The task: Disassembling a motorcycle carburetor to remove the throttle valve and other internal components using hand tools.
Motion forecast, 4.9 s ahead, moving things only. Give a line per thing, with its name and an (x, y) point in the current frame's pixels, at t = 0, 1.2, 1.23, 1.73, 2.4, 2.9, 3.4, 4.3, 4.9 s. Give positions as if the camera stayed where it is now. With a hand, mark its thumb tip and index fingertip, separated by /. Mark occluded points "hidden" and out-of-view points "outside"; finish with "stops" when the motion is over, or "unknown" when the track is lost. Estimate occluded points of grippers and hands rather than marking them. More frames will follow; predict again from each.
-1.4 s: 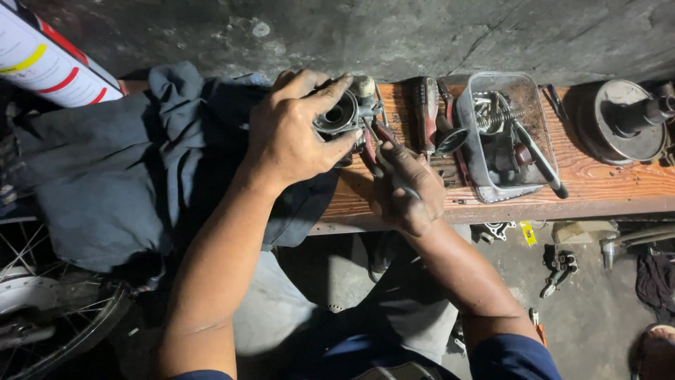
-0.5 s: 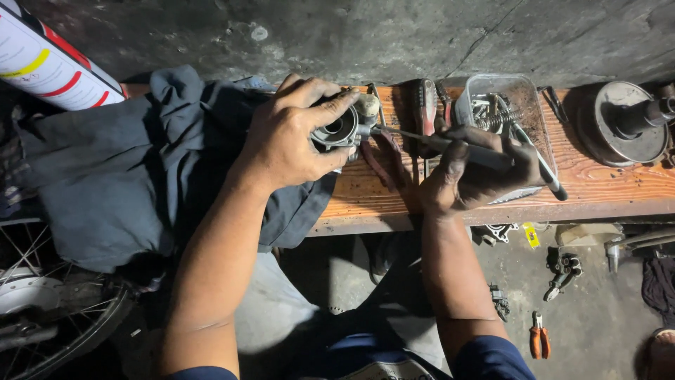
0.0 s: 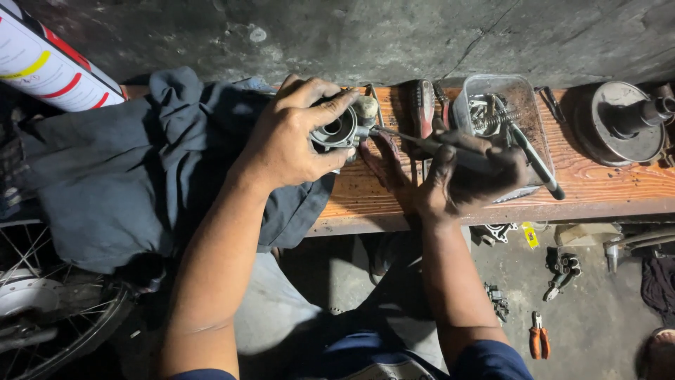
metal carburetor body: (335, 129) (336, 128) (335, 128) (324, 116) (325, 114) (323, 115) (325, 114) (325, 117) (328, 120)
gray-handled screwdriver: (451, 153) (448, 164) (447, 163) (430, 153) (403, 149) (394, 145) (384, 160) (383, 163) (529, 111)
cream and black choke valve assembly: (365, 108) (367, 110) (366, 109) (352, 91) (351, 87) (349, 86) (350, 84) (354, 84) (357, 91)
left hand: (353, 147)/(358, 92) (350, 157)/(358, 97) (349, 157)/(357, 96) (345, 135)/(334, 76) (344, 131)/(332, 72) (348, 130)/(331, 73) (348, 128)/(332, 70) (348, 132)/(334, 70) (344, 141)/(342, 83)
right hand: (440, 144)/(370, 139) (442, 164)/(486, 180) (444, 162)/(488, 177) (421, 149)/(473, 162) (385, 144)/(388, 141) (381, 137)/(391, 126) (344, 180)/(366, 139) (350, 178)/(365, 141) (509, 98)/(546, 104)

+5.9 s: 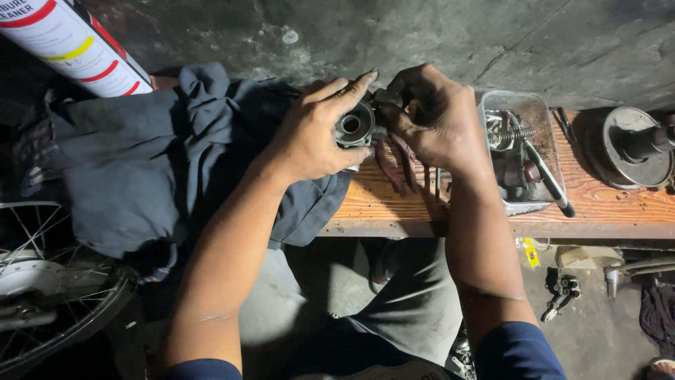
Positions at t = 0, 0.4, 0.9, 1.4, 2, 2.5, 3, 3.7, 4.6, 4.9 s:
cream and black choke valve assembly: (382, 100) (380, 104) (382, 104) (393, 105) (396, 107) (399, 114) stops
left hand: (371, 150)/(374, 70) (370, 148)/(370, 78) (368, 152)/(373, 82) (369, 151)/(374, 84) (371, 153)/(387, 79) (355, 149)/(386, 92) (350, 148)/(386, 94) (360, 155)/(386, 93) (371, 122)/(383, 91) (366, 125)/(378, 93)
right hand: (389, 115)/(392, 97) (394, 122)/(388, 97) (403, 117)/(394, 100) (402, 95)/(413, 88) (407, 95)/(415, 88) (410, 95)/(411, 94) (414, 96)/(405, 93) (413, 96)/(403, 96) (413, 88)/(404, 91) (410, 90)/(406, 94)

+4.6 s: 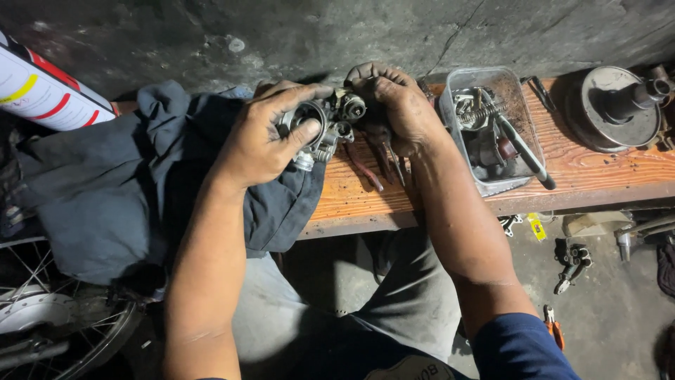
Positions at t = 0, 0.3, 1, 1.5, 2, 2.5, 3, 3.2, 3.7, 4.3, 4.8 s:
metal carburetor body: (309, 127) (309, 127) (317, 154) stops
gray-handled screwdriver: hidden hidden hidden hidden (436, 60) (400, 59) (435, 47) (429, 53) (428, 64) (427, 50) (423, 48)
cream and black choke valve assembly: (352, 108) (353, 108) (356, 105) (366, 91) (346, 97) (348, 97) (344, 93) (342, 94) (340, 91) stops
left hand: (319, 123)/(328, 90) (318, 126)/(325, 92) (341, 117)/(336, 82) (365, 106)/(380, 71) (348, 106)/(354, 79) (352, 107)/(355, 80) (350, 104)/(351, 74) (346, 103)/(347, 73) (337, 98)/(346, 78) (348, 98)/(349, 74) (349, 94)/(348, 66)
right hand: (364, 82)/(355, 86) (362, 84)/(357, 88) (369, 91)/(355, 83) (375, 78)/(364, 69) (420, 49)/(427, 46) (383, 77)/(387, 77) (427, 48)/(435, 30) (419, 59)/(430, 36) (403, 72)/(423, 55) (407, 54)/(425, 44) (411, 43)/(423, 38)

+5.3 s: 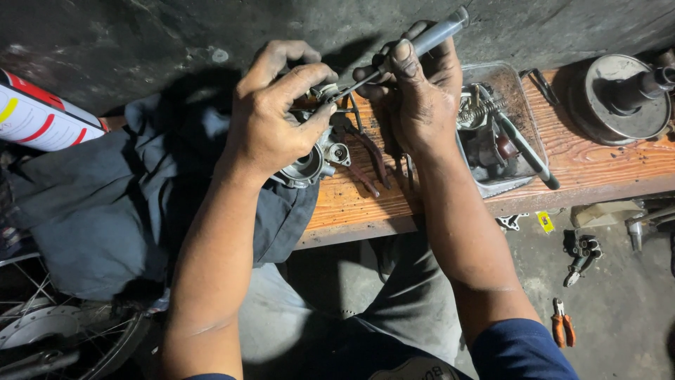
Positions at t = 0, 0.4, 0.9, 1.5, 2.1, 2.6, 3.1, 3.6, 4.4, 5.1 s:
gray-handled screwdriver: (409, 52) (406, 52) (409, 53) (428, 60) (388, 88) (384, 91) (419, 61) (430, 67) (432, 74) (398, 88)
cream and black choke valve assembly: (327, 92) (326, 91) (326, 91) (326, 83) (335, 93) (341, 89) hidden hidden hidden hidden
left hand: (332, 99)/(328, 75) (329, 97)/(327, 76) (327, 99)/(330, 78) (327, 91)/(332, 56) (316, 104)/(340, 62) (321, 101)/(349, 64) (352, 116)/(350, 63) (350, 120)/(347, 91) (344, 131)/(347, 103) (314, 197)/(332, 111)
right hand: (397, 46)/(407, 46) (401, 49)/(405, 39) (410, 47)/(410, 32) (414, 57)/(429, 33) (351, 89)/(366, 92) (344, 93)/(356, 77) (397, 81)/(404, 76) (420, 93)/(434, 87) (420, 97)/(435, 83) (382, 103)/(376, 89)

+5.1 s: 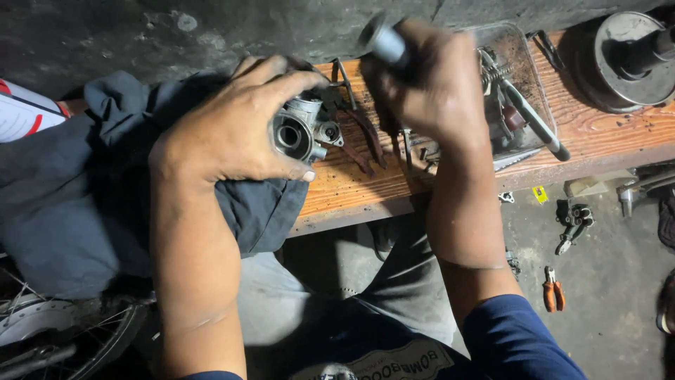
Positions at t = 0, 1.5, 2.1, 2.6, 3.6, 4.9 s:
metal carburetor body: (295, 134) (292, 134) (292, 132) (309, 130) (316, 128) (318, 130)
gray-handled screwdriver: (397, 53) (352, 111) (358, 100) (372, 89) (400, 45) (412, 39)
left hand: (307, 180)/(322, 82) (305, 177)/(318, 87) (319, 171)/(318, 98) (330, 134)/(326, 117) (342, 141)/(325, 124) (324, 135)/(323, 137)
right hand: (379, 70)/(372, 55) (334, 132)/(348, 129) (333, 122)/(354, 117) (338, 108)/(360, 104) (370, 55)/(374, 59) (378, 46)/(381, 53)

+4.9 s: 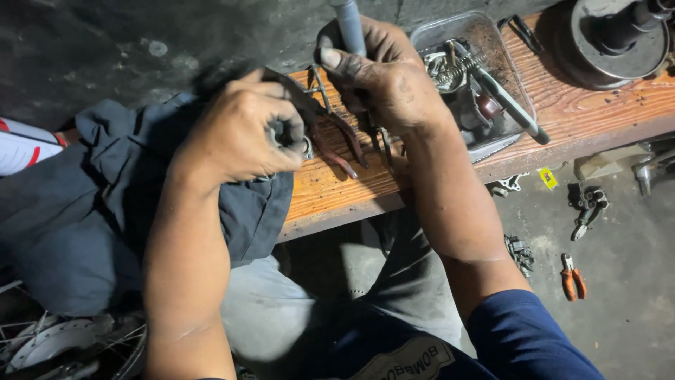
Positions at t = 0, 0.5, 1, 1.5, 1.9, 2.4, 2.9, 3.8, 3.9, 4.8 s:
metal carburetor body: (280, 139) (280, 141) (267, 142) (255, 164) stops
gray-handled screwdriver: (354, 44) (351, 44) (352, 80) (344, 78) (338, 77) (332, 72) (329, 64) (330, 61) stops
left hand: (295, 143)/(293, 145) (297, 142)/(299, 142) (287, 141)/(287, 145) (303, 130)/(287, 118) (308, 121)/(287, 105) (304, 116)/(288, 99) (302, 113)/(281, 108) (292, 97)/(277, 95) stops
right hand: (320, 56)/(329, 61) (319, 57)/(328, 64) (322, 73)/(342, 93) (314, 77)/(344, 97) (308, 82)/(338, 100) (302, 83)/(335, 89) (299, 79)/(308, 80) (297, 72)/(311, 78) (297, 72)/(312, 77) (298, 69)/(318, 79)

